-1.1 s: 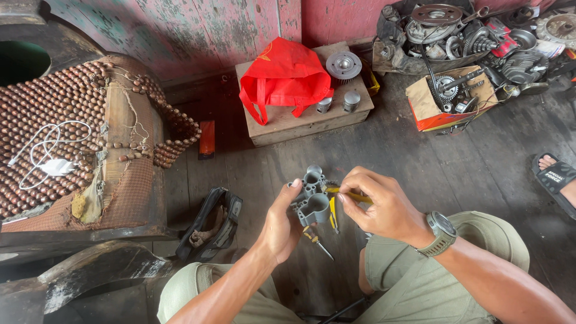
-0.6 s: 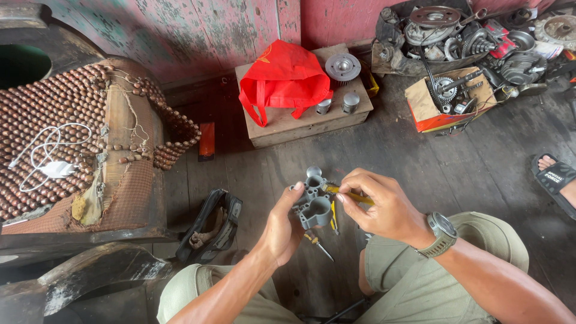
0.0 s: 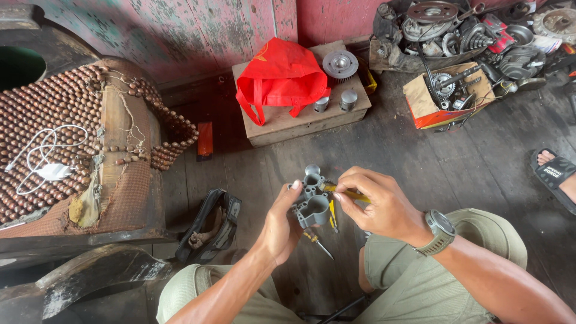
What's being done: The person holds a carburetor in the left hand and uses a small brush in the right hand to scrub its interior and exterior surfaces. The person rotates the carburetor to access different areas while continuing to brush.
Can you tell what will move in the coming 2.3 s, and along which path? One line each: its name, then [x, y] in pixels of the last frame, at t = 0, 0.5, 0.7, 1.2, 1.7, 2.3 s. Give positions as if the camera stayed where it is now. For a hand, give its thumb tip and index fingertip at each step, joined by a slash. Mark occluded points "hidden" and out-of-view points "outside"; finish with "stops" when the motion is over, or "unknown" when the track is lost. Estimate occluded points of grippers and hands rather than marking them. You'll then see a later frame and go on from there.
left hand: [298, 181]/[311, 192] [297, 180]/[310, 192] [296, 180]/[317, 186] [301, 193]/[308, 188] [299, 191]/[305, 185] [300, 201]/[303, 189]

